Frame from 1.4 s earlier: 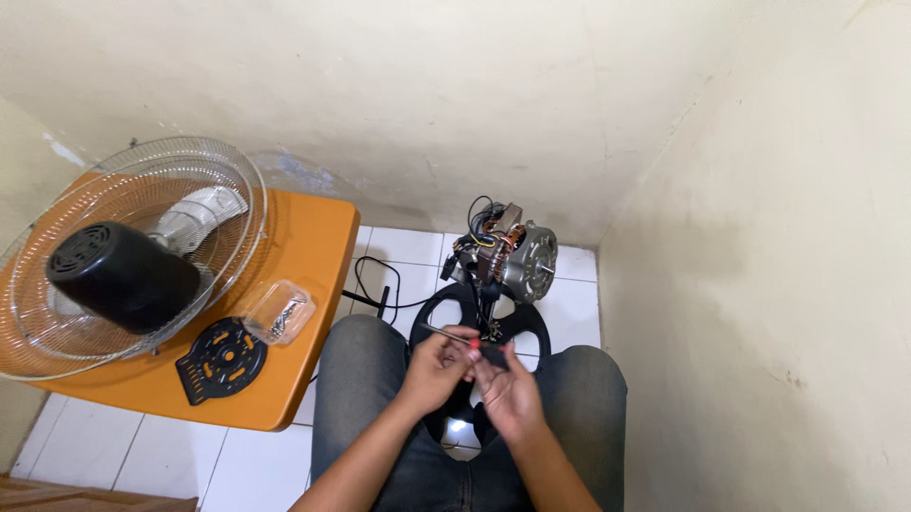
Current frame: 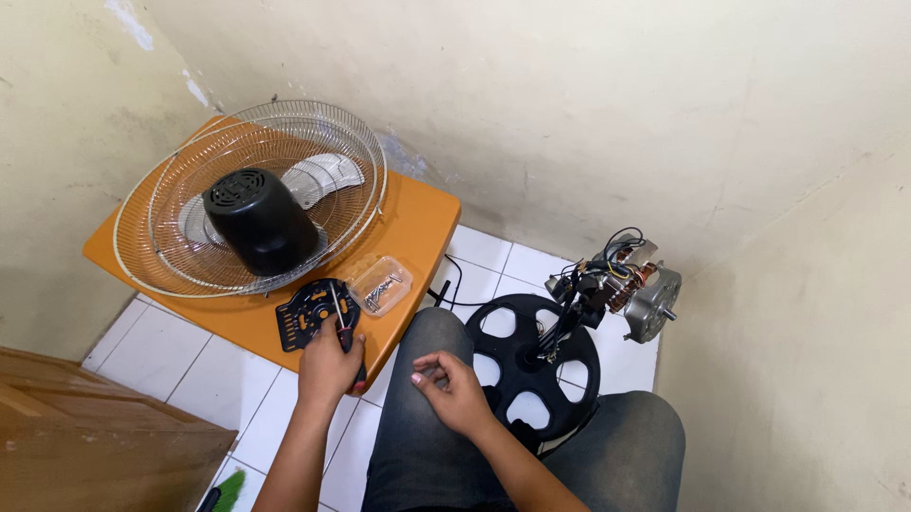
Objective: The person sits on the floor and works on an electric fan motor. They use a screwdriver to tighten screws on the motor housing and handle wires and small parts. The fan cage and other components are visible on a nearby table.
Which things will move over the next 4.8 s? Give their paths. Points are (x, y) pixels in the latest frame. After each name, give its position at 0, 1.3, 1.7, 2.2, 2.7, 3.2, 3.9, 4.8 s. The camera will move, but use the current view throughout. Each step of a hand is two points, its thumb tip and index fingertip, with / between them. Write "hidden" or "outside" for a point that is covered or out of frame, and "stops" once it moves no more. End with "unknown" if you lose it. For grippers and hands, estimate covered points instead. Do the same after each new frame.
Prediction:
red and black screwdriver: (347, 338) (368, 337) stops
metal fan motor with wires: (631, 287) (628, 281) (630, 277) (627, 272) stops
left hand: (361, 335)/(336, 314) (520, 319)/(519, 299) (575, 329)/(574, 281) (593, 310)/(593, 260) (599, 305)/(597, 278) (605, 303)/(592, 281) (608, 309)/(611, 248) (613, 310)/(614, 256)
right hand: (412, 377)/(415, 366) (612, 329)/(694, 266) (601, 322)/(696, 266) (630, 321)/(675, 273) (648, 312)/(664, 261) (640, 303)/(657, 262) (649, 304)/(655, 262) (657, 308)/(663, 265)

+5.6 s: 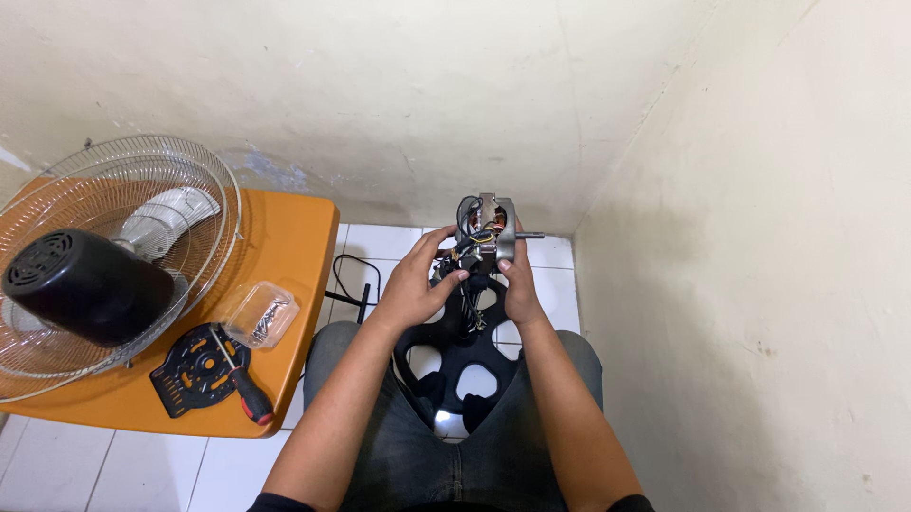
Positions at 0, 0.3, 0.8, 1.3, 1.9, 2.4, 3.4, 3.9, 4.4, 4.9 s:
left hand: (465, 274)/(451, 225) (465, 278)/(454, 231) (478, 265)/(448, 205) (474, 264)/(457, 204) (455, 294)/(416, 253) (469, 306)/(461, 278) (461, 291)/(457, 267) (434, 287)/(458, 272) (422, 295)/(443, 277) (511, 270)/(495, 209)
right hand: (501, 261)/(509, 215) (500, 264)/(509, 212) (498, 255)/(508, 213) (495, 257)/(511, 214) (479, 289)/(510, 229) (486, 299)/(514, 228) (490, 306)/(512, 237) (446, 298)/(515, 241) (450, 278)/(513, 238) (457, 261)/(496, 234)

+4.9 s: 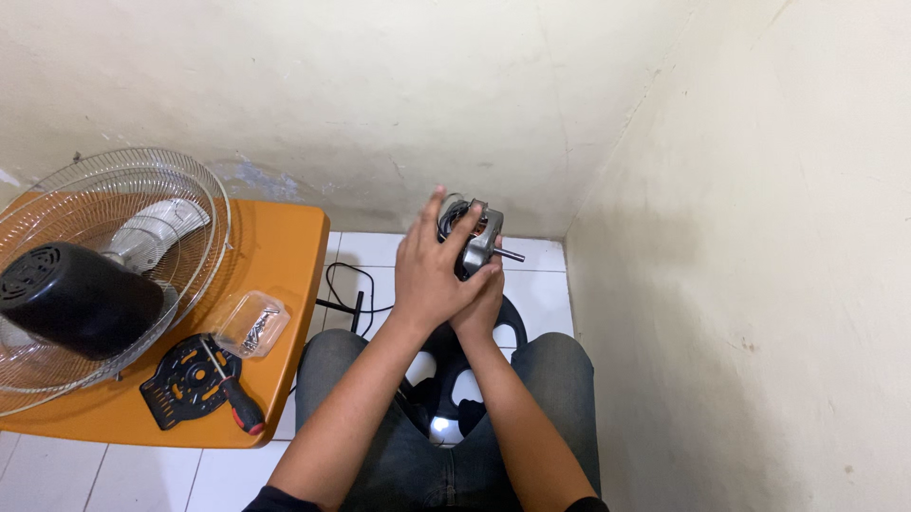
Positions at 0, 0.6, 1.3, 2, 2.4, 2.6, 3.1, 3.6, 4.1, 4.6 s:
left hand: (494, 270)/(476, 210) (480, 270)/(481, 223) (487, 272)/(490, 226) (487, 270)/(483, 221) (492, 275)/(486, 221) (495, 273)/(489, 219) (416, 278)/(408, 258) (264, 355)/(259, 345) (252, 369)/(262, 355) (247, 370)/(262, 357)
right hand: (443, 263)/(481, 237) (458, 291)/(510, 245) (492, 283)/(482, 265) (418, 345)/(417, 327) (438, 335)/(445, 315) (445, 329)/(454, 310) (439, 328)/(444, 313) (346, 360)/(342, 351) (276, 347)/(266, 323) (276, 322)/(265, 318)

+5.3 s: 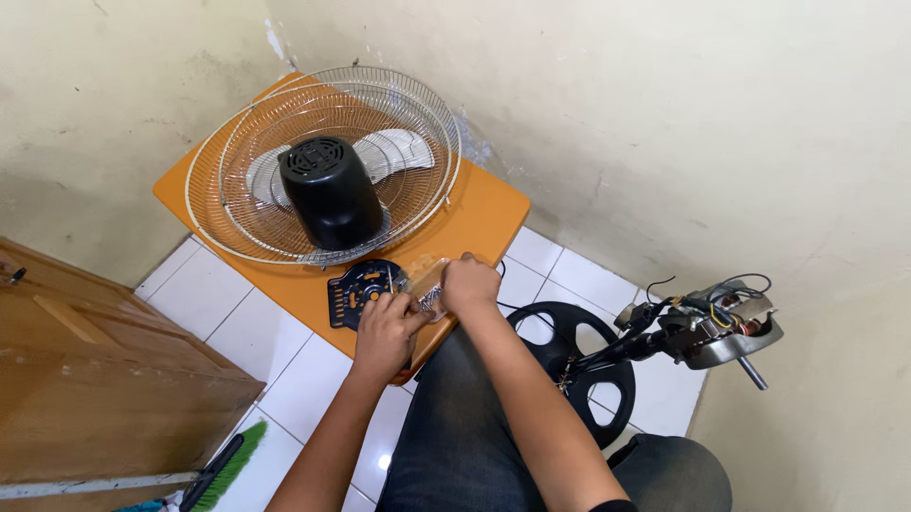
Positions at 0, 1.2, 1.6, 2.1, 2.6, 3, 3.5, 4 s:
red and black screwdriver: (391, 296) (394, 329) (392, 332) (556, 394) (577, 400) (582, 409) (586, 414) (574, 393)
left hand: (416, 321)/(432, 316) (413, 328)/(387, 321) (403, 339)/(389, 325) (560, 405)/(574, 387) (582, 410)/(598, 392) (590, 420)/(606, 400) (596, 421)/(612, 402) (586, 405)/(596, 384)
right hand: (450, 296)/(451, 282) (471, 309)/(471, 306) (513, 339)/(510, 339) (615, 385)/(617, 386) (634, 381)/(630, 369) (638, 380)/(630, 370) (645, 377)/(642, 361) (619, 345)/(614, 341)

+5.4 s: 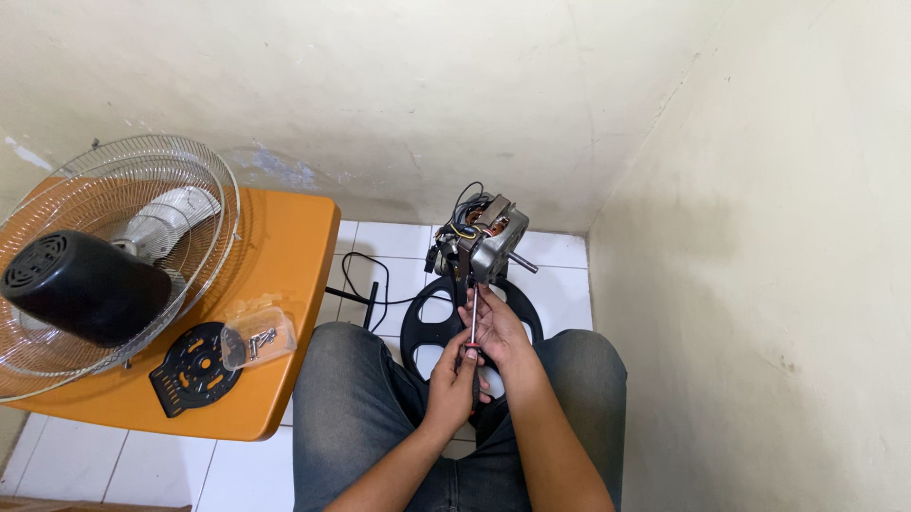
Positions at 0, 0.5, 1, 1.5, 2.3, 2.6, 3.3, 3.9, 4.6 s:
left hand: (474, 353)/(476, 331) (472, 349)/(475, 327) (469, 344)/(468, 331) (482, 367)/(468, 355) (475, 367)/(463, 352) (461, 355)/(467, 352) (466, 360)/(466, 352) (465, 362)/(457, 352) (471, 372)/(457, 354)
right hand: (482, 285)/(478, 289) (482, 285)/(475, 288) (483, 295)/(464, 295) (474, 309)/(462, 314) (477, 310)/(468, 307) (476, 312)/(458, 314) (469, 328)/(459, 316) (465, 336)/(453, 335) (464, 350)/(450, 359)

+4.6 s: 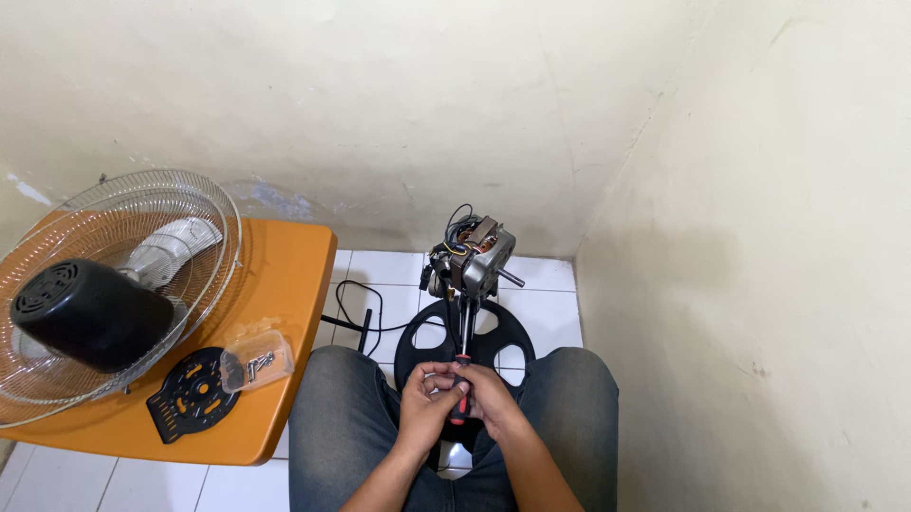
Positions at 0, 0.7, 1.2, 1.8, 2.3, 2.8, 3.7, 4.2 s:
left hand: (464, 385)/(450, 367) (458, 386)/(444, 371) (465, 391)/(458, 376) (465, 392)/(457, 376) (461, 392)/(456, 378) (468, 398)/(456, 386) (462, 392)/(458, 383) (462, 396)/(449, 379)
right hand: (456, 364)/(443, 373) (466, 363)/(451, 362) (466, 359)/(462, 352) (473, 349)/(457, 340) (468, 356)/(453, 339) (459, 361)/(460, 342) (460, 358)/(449, 350) (455, 361)/(452, 348)

